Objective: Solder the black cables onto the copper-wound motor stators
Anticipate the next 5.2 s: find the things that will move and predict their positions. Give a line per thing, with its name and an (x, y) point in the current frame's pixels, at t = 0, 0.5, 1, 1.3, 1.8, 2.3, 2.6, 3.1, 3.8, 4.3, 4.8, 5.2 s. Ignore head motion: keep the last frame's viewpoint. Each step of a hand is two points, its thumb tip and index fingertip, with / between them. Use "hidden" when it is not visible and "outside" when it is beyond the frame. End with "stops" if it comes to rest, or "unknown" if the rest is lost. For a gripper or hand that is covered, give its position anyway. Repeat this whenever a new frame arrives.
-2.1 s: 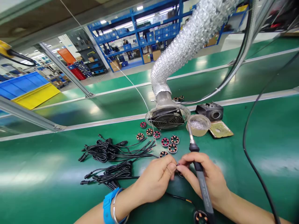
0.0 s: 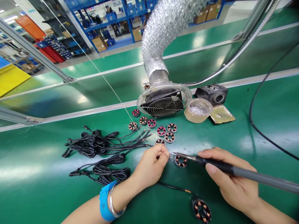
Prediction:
soldering iron: (231, 169) (227, 171) (226, 176) (229, 179) (228, 176) (197, 171) (193, 172) (191, 168) (192, 172) (192, 178) (193, 170) (227, 180)
copper-wound motor stator: (181, 161) (181, 161) (181, 161) (181, 161) (181, 161) (176, 162) hidden hidden hidden (174, 160) (180, 159) (181, 161)
pair of copper-wound stators: (147, 86) (147, 86) (147, 86) (147, 86) (147, 86) (147, 86) (147, 86) (147, 86) (124, 115) (126, 116) stops
left hand: (168, 152)/(166, 160) (168, 152)/(167, 161) (169, 152)/(166, 161) (169, 151)/(166, 160) (169, 153)/(166, 162) (170, 157)/(169, 164) (171, 155)/(170, 165) (112, 102)/(110, 99) (125, 117)/(124, 107) (171, 158)/(169, 166) (168, 156)/(168, 165) (169, 155)/(166, 165)
right hand: (206, 162)/(201, 156) (203, 164)/(198, 158) (202, 168)/(195, 161) (207, 169)/(199, 163) (202, 165)/(195, 155) (180, 161)/(172, 159) (180, 163)/(172, 159) (182, 166)/(177, 163) (181, 164)/(176, 163) (182, 165)/(175, 164) (180, 160)/(175, 155) (203, 169)/(194, 155)

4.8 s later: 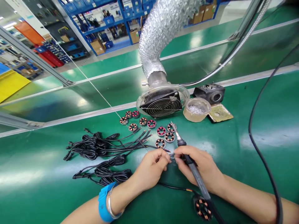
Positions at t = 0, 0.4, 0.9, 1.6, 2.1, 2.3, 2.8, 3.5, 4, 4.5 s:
soldering iron: (193, 168) (226, 177) (234, 178) (235, 184) (211, 175) (192, 172) (195, 177) (197, 166) (237, 189) (234, 187)
right hand: (180, 159)/(175, 155) (202, 167)/(193, 153) (210, 171)/(203, 164) (212, 177)/(204, 168) (193, 163)/(185, 158) (180, 163)/(169, 159) (182, 166)/(173, 162) (182, 161)/(178, 152) (211, 176)/(201, 161) (211, 177)/(202, 171)

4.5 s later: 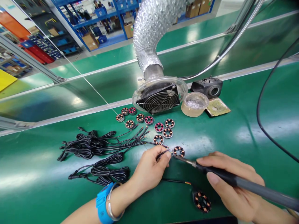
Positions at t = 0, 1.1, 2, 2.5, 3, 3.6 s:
soldering iron: (234, 180) (239, 184) (241, 129) (185, 161) (189, 159) (193, 157)
bundled black cable: (114, 173) (115, 172) (112, 173) (162, 150) (159, 146) (111, 173)
right hand: (210, 170)/(201, 166) (214, 173)/(203, 166) (219, 121)/(218, 111) (173, 155)/(167, 149) (179, 157)/(171, 152) (180, 155)/(173, 149)

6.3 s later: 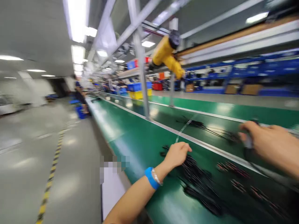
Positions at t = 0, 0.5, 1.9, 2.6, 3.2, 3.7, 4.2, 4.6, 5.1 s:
soldering iron: (248, 138) hidden outside outside outside hidden hidden hidden hidden
bundled black cable: (201, 196) (201, 196) (201, 196) (201, 196) (201, 196) (197, 189) (216, 207) (221, 216) (209, 209)
left hand: (187, 145)/(191, 153) outside outside outside outside outside outside outside outside
right hand: (239, 121)/(236, 124) outside outside outside outside outside unknown

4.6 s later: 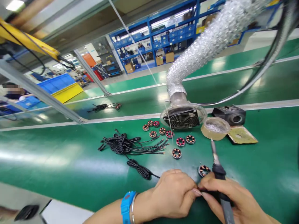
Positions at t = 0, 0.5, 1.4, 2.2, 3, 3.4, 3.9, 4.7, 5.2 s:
soldering iron: (223, 196) (241, 179) (271, 106) (224, 169) (224, 170) (213, 175) (216, 174) (217, 173) (214, 176)
left hand: (199, 196)/(193, 198) (196, 190)/(192, 192) (192, 176)/(192, 180) (187, 168)/(191, 178) (187, 168)/(190, 178) (192, 174)/(190, 183) (193, 171)/(194, 179) (186, 164)/(185, 173) (189, 170)/(186, 177)
right hand: (208, 192)/(204, 186) (220, 170)/(225, 167) (255, 105)/(264, 104) (203, 170)/(205, 158) (204, 170)/(204, 160) (202, 176)/(196, 166) (198, 172)/(199, 168) (196, 172)/(198, 163) (197, 169)/(195, 163)

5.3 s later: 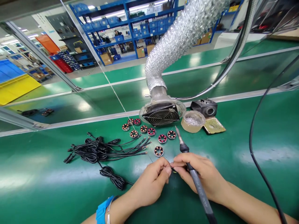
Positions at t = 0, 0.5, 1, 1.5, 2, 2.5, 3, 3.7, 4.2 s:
soldering iron: (193, 173) (197, 172) (203, 167) (220, 167) (235, 174) (231, 174) (230, 182) (220, 173) (200, 177)
bundled black cable: (113, 177) (116, 179) (116, 178) (116, 176) (118, 175) stops
left hand: (172, 168)/(169, 177) (172, 161)/(169, 169) (171, 163)/(170, 172) (174, 160)/(171, 166) (172, 162)/(171, 170) (173, 161)/(172, 170) (174, 161)/(173, 170) stops
right hand: (179, 168)/(175, 164) (182, 172)/(182, 164) (183, 167)/(183, 160) (201, 159)/(195, 149) (214, 168)/(208, 163) (212, 168)/(205, 163) (211, 177)/(205, 169) (201, 166)/(193, 157) (187, 167)/(179, 164)

